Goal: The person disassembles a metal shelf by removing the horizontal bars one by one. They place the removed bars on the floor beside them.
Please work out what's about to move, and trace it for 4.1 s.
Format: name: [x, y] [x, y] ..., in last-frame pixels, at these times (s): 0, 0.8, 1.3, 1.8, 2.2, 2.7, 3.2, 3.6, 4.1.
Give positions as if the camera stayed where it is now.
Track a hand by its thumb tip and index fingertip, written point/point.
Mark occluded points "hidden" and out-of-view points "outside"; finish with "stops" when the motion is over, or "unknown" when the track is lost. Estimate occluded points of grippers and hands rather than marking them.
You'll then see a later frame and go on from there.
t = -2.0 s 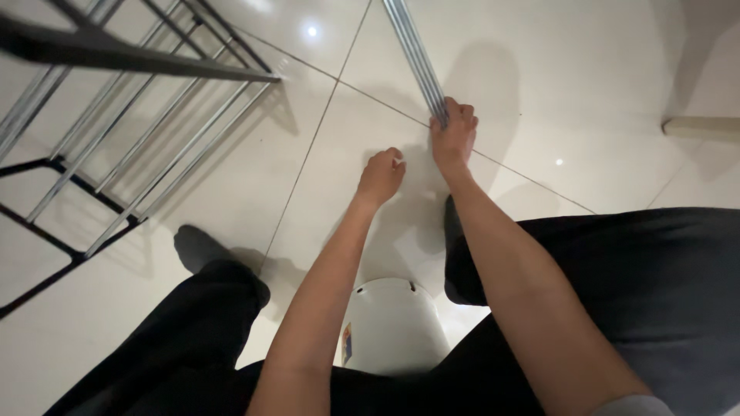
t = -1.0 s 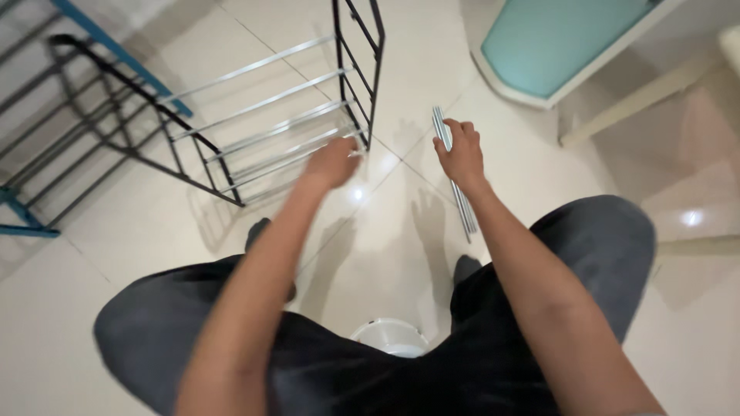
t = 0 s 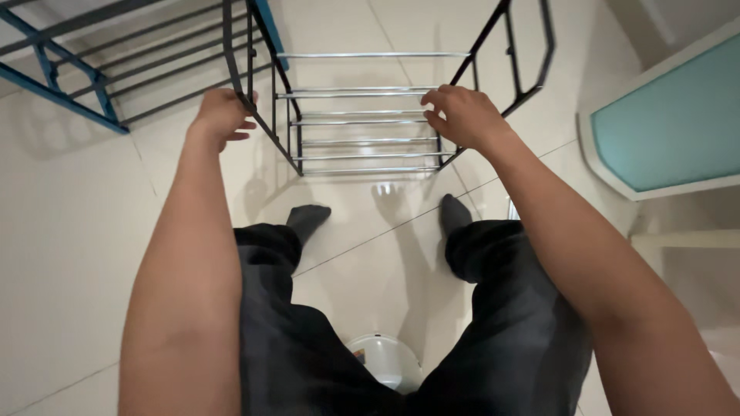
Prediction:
black shoe rack with chrome bars: [370, 104] [404, 108] [417, 102] [420, 101] [423, 108] [419, 110] [420, 114] [406, 115] [403, 115]
chrome metal bar: [370, 94] [416, 91] [432, 83] [438, 85] [441, 97] [442, 98] [437, 98] [420, 101] [411, 105]
chrome metal bar: [375, 54] [403, 48] [421, 40] [423, 42] [431, 51] [433, 53] [435, 55] [419, 58] [415, 63]
left hand: [254, 96]/[253, 102] [318, 101]/[317, 106] [338, 84]/[347, 94] [361, 79]/[357, 92] [361, 79]/[355, 80] [355, 75]/[355, 79] [342, 76]/[346, 77] [320, 92]/[318, 85] [291, 142]/[290, 122]
right hand: [431, 114]/[428, 105] [367, 113]/[364, 92] [357, 100]/[358, 85] [364, 99]/[363, 88] [362, 93]/[365, 90] [360, 94]/[367, 92] [373, 96]/[370, 86] [400, 99]/[398, 88] [434, 96]/[432, 86]

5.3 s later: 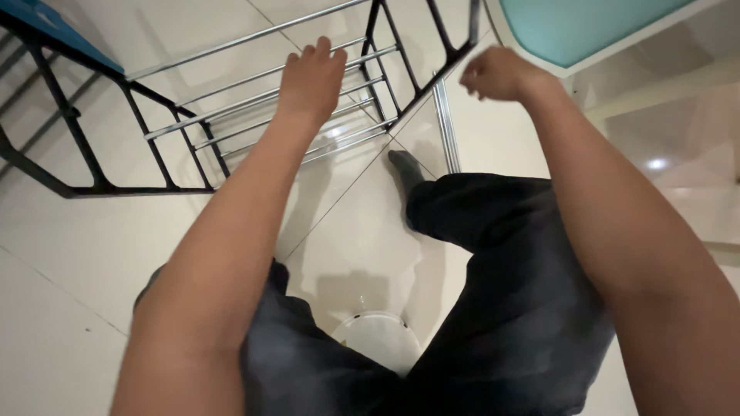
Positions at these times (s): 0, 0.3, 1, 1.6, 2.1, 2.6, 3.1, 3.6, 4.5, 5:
black shoe rack with chrome bars: [266, 110] [271, 106] [266, 110] [250, 113] [233, 115] [230, 113] [230, 113] [229, 111] [246, 100] [246, 100]
chrome metal bar: [275, 92] [280, 90] [260, 90] [237, 97] [217, 89] [210, 98] [220, 103] [224, 111] [328, 88] [419, 112]
chrome metal bar: [249, 38] [251, 33] [237, 29] [217, 44] [196, 43] [185, 43] [181, 42] [174, 41] [210, 31] [210, 31]
left hand: [330, 83]/[334, 63] [338, 74]/[342, 57] [324, 84]/[326, 77] [304, 86]/[305, 82] [280, 77]/[288, 78] [271, 81]/[276, 78] [270, 83]/[275, 74] [277, 89]/[275, 76] [307, 35]/[295, 37] [432, 105]/[420, 107]
right hand: [460, 81]/[463, 81] [419, 44]/[421, 39] [394, 63]/[401, 71] [373, 58]/[380, 63] [359, 57]/[365, 61] [349, 51]/[353, 57] [351, 45]/[351, 50] [348, 43]/[348, 49] [429, 62]/[431, 58] [499, 118]/[503, 114]

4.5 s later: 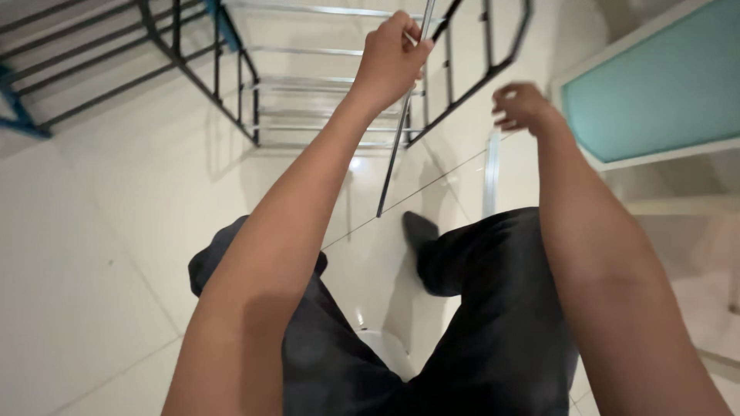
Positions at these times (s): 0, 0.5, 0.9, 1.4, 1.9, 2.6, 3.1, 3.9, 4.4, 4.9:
chrome metal bar: [408, 95] [486, 135] [439, 180] [428, 188] [470, 190] [485, 172] [488, 171] [481, 177] stops
left hand: [429, 41]/[417, 41] [512, 116]/[499, 117] [450, 149]/[440, 151] [433, 165]/[425, 165] [430, 200]/[423, 189] [407, 216]/[401, 208] [405, 217]/[398, 211] [404, 214]/[397, 208] [405, 211]/[398, 205] [399, 178]/[391, 166]
right hand: [495, 98]/[495, 96] [551, 150]/[551, 151] [456, 204]/[448, 208] [443, 257]/[438, 255] [465, 243]/[468, 238] [481, 230]/[484, 227] [482, 229]/[487, 231] [497, 245]/[483, 245] [494, 237]/[485, 236] [496, 225]/[493, 224]

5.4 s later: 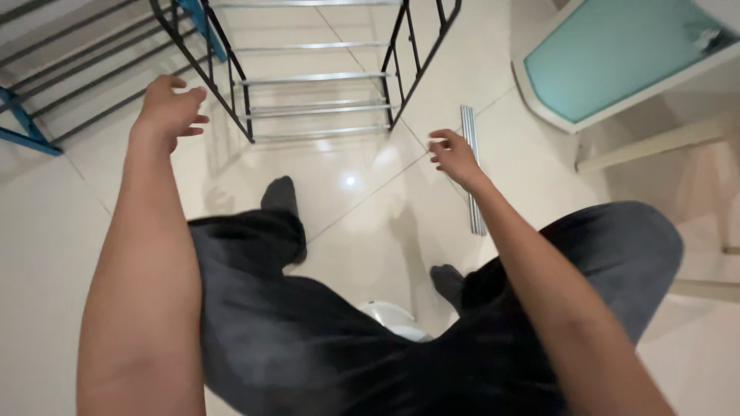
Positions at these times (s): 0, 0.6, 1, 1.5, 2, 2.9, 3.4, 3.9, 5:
black shoe rack with chrome bars: [312, 69] [304, 82] [314, 74] [329, 73] [338, 71] [353, 68] [359, 59] [333, 45] [319, 94]
chrome metal bar: [306, 3] [299, 19] [298, 12] hidden hidden [366, 52] [368, 43] [319, 72] [329, 107]
left hand: [201, 92]/[181, 81] [188, 57]/[176, 45] [238, 79]/[228, 59] [239, 84]/[232, 63] [233, 45]/[230, 30] [337, 113]/[349, 86] [380, 145]/[391, 96] [307, 128]/[299, 125] [225, 109]/[212, 97]
right hand: [432, 144]/[431, 137] [436, 95]/[435, 82] [389, 73]/[392, 49] [314, 88]/[297, 73] [307, 85]/[311, 79] [453, 54]/[446, 19] [406, 63]/[433, 65] [457, 48]/[450, 17] outside/[516, 10]

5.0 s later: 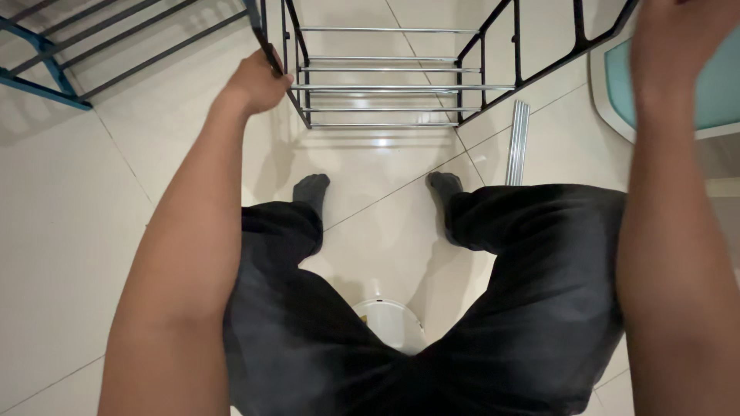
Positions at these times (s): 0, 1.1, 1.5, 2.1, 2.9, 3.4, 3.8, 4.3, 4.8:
black shoe rack with chrome bars: [387, 69] [415, 78] [414, 90] [405, 85] [389, 76] [390, 71] [396, 62] [391, 62] [384, 62]
chrome metal bar: [400, 88] [452, 72] [451, 77] [414, 95] [389, 98] [380, 104] [397, 102] [391, 114] [380, 121]
left hand: [291, 76]/[279, 61] [333, 28]/[341, 4] [312, 34]/[323, 13] [289, 63]/[286, 41] [367, 101]/[362, 82] [405, 112]/[400, 104] [415, 105]/[415, 102] [407, 114]/[405, 116] [410, 109]/[406, 118]
right hand: outside/[657, 6] [338, 64]/[334, 48] [323, 73]/[336, 67] [358, 112]/[346, 85] [484, 149]/[500, 137] [488, 106]/[498, 107] [513, 89]/[514, 93] [508, 90]/[508, 94] [499, 86]/[499, 88]

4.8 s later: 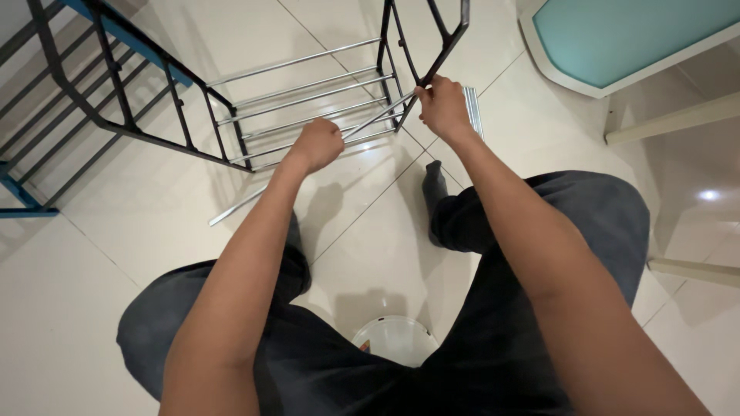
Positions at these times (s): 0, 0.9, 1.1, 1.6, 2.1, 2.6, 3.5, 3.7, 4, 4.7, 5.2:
chrome metal bar: [314, 156] [319, 127] [330, 124] [390, 101] [374, 126] [430, 182] [462, 148] [462, 145] [459, 144] [478, 175] [478, 175]
left hand: [340, 136]/[340, 145] [320, 125]/[317, 118] [333, 118]/[334, 103] [394, 111]/[386, 105] [381, 146]/[376, 140] [414, 191]/[405, 184] [423, 208]/[418, 203] [422, 207]/[417, 203] [430, 205]/[425, 201] [476, 164]/[478, 152] [295, 136]/[282, 138]
right hand: [418, 89]/[421, 89] [417, 76]/[446, 44] [406, 100]/[424, 82] [414, 184]/[395, 189] [404, 221]/[402, 215] [447, 250]/[448, 244] [472, 214]/[473, 217] [474, 209]/[476, 212] [478, 209]/[479, 212] [525, 179]/[531, 179] [517, 137]/[523, 123]

